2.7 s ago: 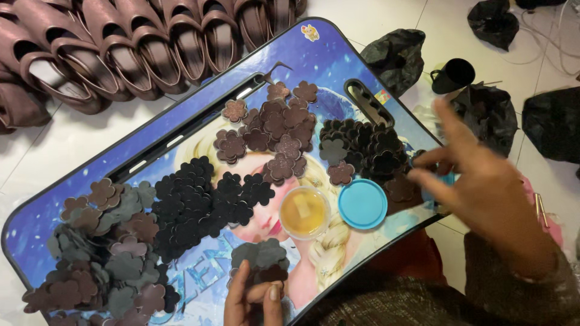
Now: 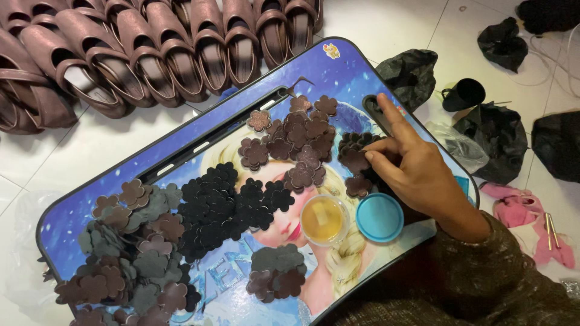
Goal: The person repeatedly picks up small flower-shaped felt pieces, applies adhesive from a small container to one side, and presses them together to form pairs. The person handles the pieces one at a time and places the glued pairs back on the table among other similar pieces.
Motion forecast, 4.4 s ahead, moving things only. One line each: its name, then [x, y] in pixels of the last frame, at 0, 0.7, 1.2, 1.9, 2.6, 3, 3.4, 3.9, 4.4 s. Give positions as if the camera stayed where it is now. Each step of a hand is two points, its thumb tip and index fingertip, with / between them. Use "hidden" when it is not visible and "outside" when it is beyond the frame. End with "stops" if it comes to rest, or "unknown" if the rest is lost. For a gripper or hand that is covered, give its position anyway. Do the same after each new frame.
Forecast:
brown flower piece: [358, 186] [358, 186] [354, 183] [362, 180] [314, 145] hidden hidden hidden hidden
brown flower piece: [353, 158] hidden hidden hidden hidden [355, 151] [320, 135] hidden hidden
right hand: [373, 158]/[386, 95] [359, 187]/[339, 142] [362, 185]/[334, 141] [367, 183]/[335, 113] [321, 145]/[323, 71] [362, 153]/[355, 87] [334, 140]/[337, 74] [342, 220]/[331, 180] [347, 228]/[339, 195]

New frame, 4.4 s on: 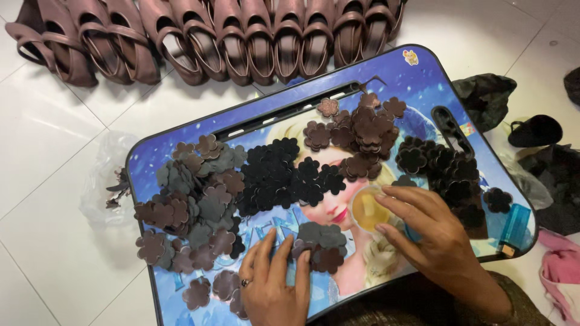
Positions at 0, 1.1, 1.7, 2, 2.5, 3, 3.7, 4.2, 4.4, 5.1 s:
small black flower piece with white back: hidden hidden hidden hidden hidden [267, 218] [330, 250] [340, 259] [345, 263] [348, 278]
bunch of grey and brown flower pieces: [320, 246] [322, 246] [325, 251] [330, 235] stops
left hand: [304, 253]/[288, 239] [292, 254]/[288, 246] [292, 267]/[290, 253] [271, 242]/[266, 225] [262, 208]/[253, 192] [255, 225]/[252, 211] [320, 259]/[311, 239] [328, 268]/[320, 246] [329, 269]/[320, 245] [329, 275]/[322, 247]
right hand: [381, 229]/[382, 195] [347, 275]/[345, 242] [351, 276]/[348, 241] [361, 261]/[362, 231] [355, 243]/[363, 201] [367, 256]/[376, 215] [381, 279]/[373, 257] [367, 275]/[347, 261] [365, 273]/[348, 261] [366, 274]/[382, 248]

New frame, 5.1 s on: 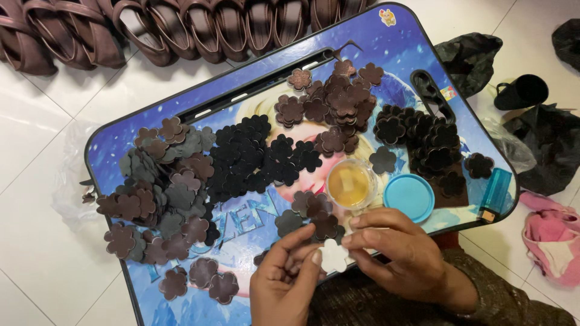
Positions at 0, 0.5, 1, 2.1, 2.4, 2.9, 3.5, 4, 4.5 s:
small black flower piece with white back: [333, 256] [366, 217] [356, 226] [334, 241] [336, 244] [337, 255] [333, 254] [332, 252] [327, 246]
brown flower piece: hidden hidden hidden [313, 237] [322, 248] [325, 254] [331, 255] [331, 254] [327, 247]
left hand: [316, 254]/[308, 227] [318, 231]/[302, 219] [314, 232]/[303, 228] [303, 240]/[291, 230] [314, 248]/[301, 211] [299, 241]/[302, 207] [304, 244]/[302, 210] [326, 253]/[297, 208] [325, 248]/[288, 205]
right hand: [351, 252]/[364, 225] [384, 225]/[412, 173] [375, 232]/[394, 179] [355, 242]/[358, 177] [354, 241]/[352, 170] [354, 253]/[338, 179] [349, 253]/[338, 179] [347, 252]/[343, 178] [340, 249]/[342, 179]

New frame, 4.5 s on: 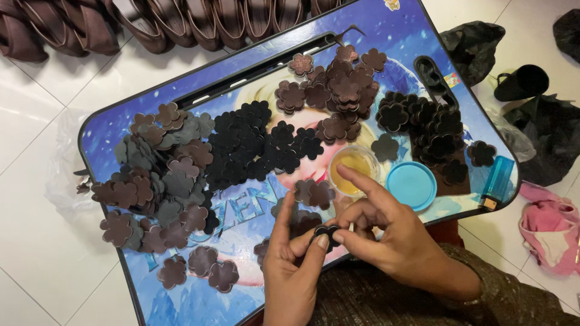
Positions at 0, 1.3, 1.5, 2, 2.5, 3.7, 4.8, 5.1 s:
small black flower piece with white back: [327, 236] [331, 232] [329, 235] [332, 240] [357, 163] [341, 117] stops
brown flower piece: [327, 237] [331, 234] [329, 237] [331, 242] [356, 166] hidden hidden hidden
left hand: [325, 238]/[288, 196] [321, 238]/[280, 199] [331, 241]/[281, 198] [332, 249]/[284, 202] [314, 216]/[298, 188] [307, 206]/[300, 186] [316, 226]/[304, 198] [310, 213]/[298, 191]
right hand: [341, 239]/[343, 169] [347, 237]/[351, 166] [346, 242]/[349, 170] [345, 245]/[341, 180] [372, 170]/[391, 88] [332, 222]/[345, 174] [346, 234]/[361, 197] [356, 247]/[367, 211]

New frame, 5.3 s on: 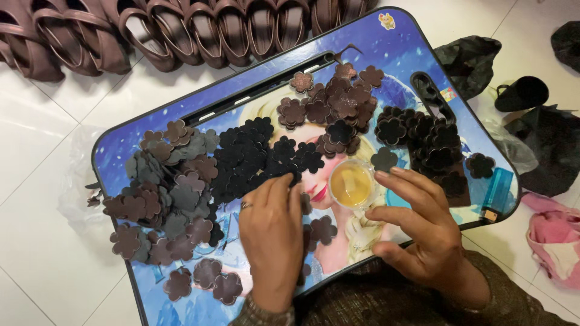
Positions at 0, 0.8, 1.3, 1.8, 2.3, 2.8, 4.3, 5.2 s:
small black flower piece with white back: hidden [313, 217] [327, 230] [327, 233] [334, 236] [349, 220] [350, 240] [342, 240]
left hand: [298, 190]/[289, 179] [302, 224]/[297, 204] [318, 242]/[303, 208] [314, 240]/[299, 206] [317, 238]/[296, 198] [322, 235]/[310, 223] [330, 248]/[320, 213] [333, 249]/[308, 210]
right hand: [371, 248]/[374, 211] [361, 237]/[345, 224] [350, 240]/[333, 233] [357, 237]/[338, 227] [351, 241]/[359, 221] [366, 226]/[388, 181] [363, 236]/[367, 167] [365, 240]/[371, 169]

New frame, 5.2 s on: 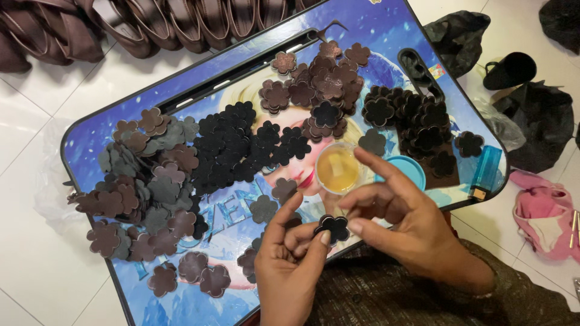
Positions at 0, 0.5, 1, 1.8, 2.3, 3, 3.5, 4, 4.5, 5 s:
small black flower piece with white back: [333, 227] [333, 226] [335, 224] [333, 225] [331, 231] [328, 222] [321, 120] stops
bunch of small black flower pieces: [279, 144] [279, 144] [279, 144] [279, 144] [279, 144] [279, 144] [279, 144] [279, 144] [272, 159] [263, 178]
left hand: [324, 237]/[298, 198] [327, 237]/[301, 196] [306, 228]/[291, 194] [326, 234]/[291, 195] [322, 229]/[288, 192] [310, 223]/[278, 189] [286, 199]/[267, 179] [288, 199]/[278, 178] [296, 183]/[281, 160] [284, 211]/[280, 196]
right hand: [356, 226]/[361, 154] [345, 232]/[350, 158] [348, 230]/[355, 155] [346, 231]/[352, 157] [347, 228]/[350, 158] [342, 227]/[344, 149] [359, 151]/[359, 114] [347, 201]/[348, 164] [339, 214]/[345, 167] [326, 208]/[336, 172]

